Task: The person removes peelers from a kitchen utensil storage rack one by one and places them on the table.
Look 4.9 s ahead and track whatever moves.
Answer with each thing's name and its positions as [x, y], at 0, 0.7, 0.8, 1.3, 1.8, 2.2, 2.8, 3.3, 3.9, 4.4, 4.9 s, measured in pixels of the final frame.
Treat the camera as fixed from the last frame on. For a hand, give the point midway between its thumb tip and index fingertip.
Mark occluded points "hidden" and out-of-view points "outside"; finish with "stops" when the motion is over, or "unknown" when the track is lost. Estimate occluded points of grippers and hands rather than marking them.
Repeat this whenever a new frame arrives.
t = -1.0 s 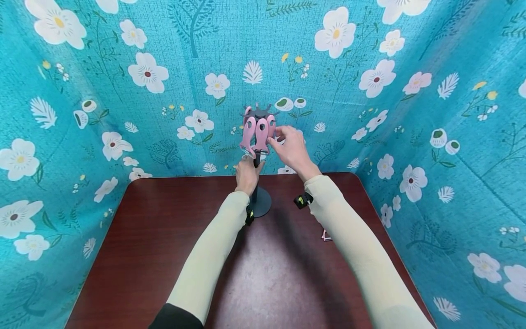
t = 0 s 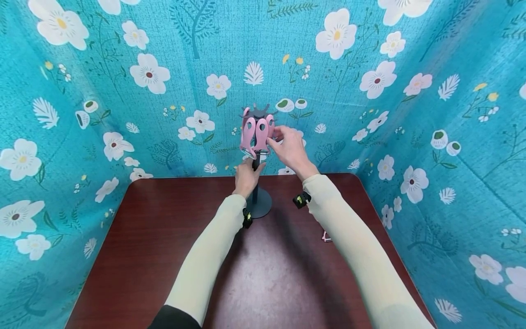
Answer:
pink peeler: [270, 131] [270, 131] [271, 130] [275, 129] [283, 129] [296, 130] [308, 144] [314, 160] [319, 176] [318, 186] [317, 197]
right hand: [273, 135] [272, 135] [273, 135] [278, 133] [286, 130] [298, 131] [311, 146] [318, 162] [324, 176] [324, 186] [322, 197]

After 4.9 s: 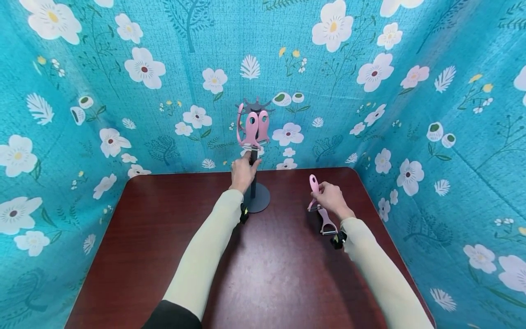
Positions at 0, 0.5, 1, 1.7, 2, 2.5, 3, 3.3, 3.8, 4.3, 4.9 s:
pink peeler: [315, 192] [313, 200] [311, 206] [310, 213] [309, 215] [306, 218] stops
right hand: [320, 192] [318, 200] [317, 205] [315, 213] [314, 216] stops

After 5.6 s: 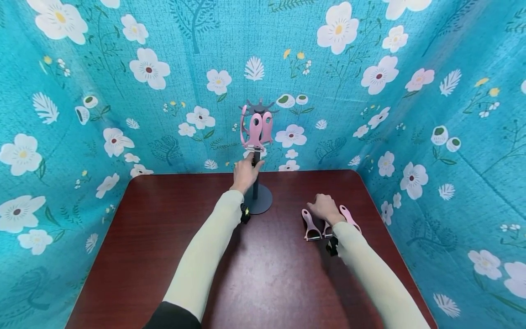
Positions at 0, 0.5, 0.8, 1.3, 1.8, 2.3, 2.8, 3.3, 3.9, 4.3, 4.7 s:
right hand: [316, 205] [316, 188] [317, 183] [318, 172] [314, 163] [304, 152] [289, 136] [280, 129] stops

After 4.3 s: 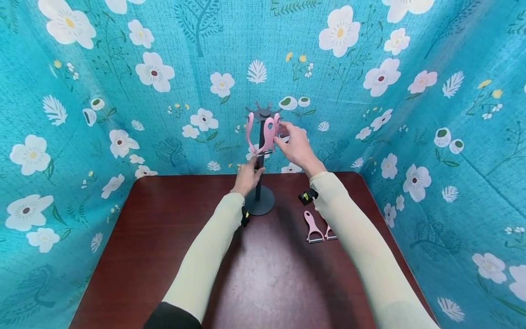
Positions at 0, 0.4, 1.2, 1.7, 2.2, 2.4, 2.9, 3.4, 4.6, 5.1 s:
pink peeler: [276, 126] [276, 126] [274, 128] [277, 129] [280, 128] [282, 130] [287, 132] [294, 134] [312, 157] [313, 167]
right hand: [280, 130] [279, 132] [279, 131] [281, 130] [284, 131] [285, 131] [291, 132] [297, 134] [315, 157] [318, 166]

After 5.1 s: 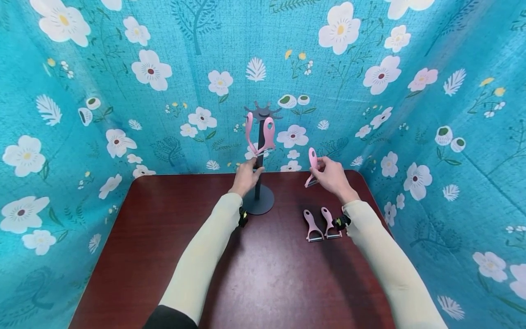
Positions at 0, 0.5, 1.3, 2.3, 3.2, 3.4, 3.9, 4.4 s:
pink peeler: [313, 166] [312, 175] [310, 190] [308, 203] [300, 214] [297, 216] [293, 222] [291, 224]
right hand: [318, 165] [317, 174] [315, 191] [312, 203] [304, 215] [302, 217] [300, 223] [298, 224]

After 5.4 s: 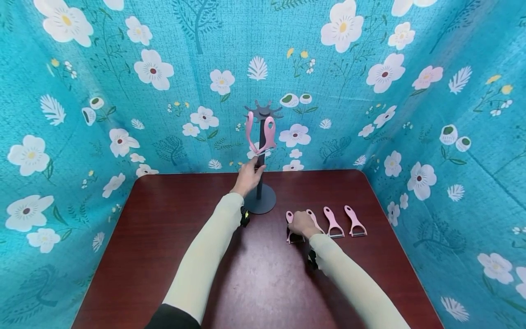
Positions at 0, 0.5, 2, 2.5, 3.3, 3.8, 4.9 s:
right hand: [298, 227] [298, 225] [315, 186] [312, 168] [295, 133] [285, 125] [277, 127]

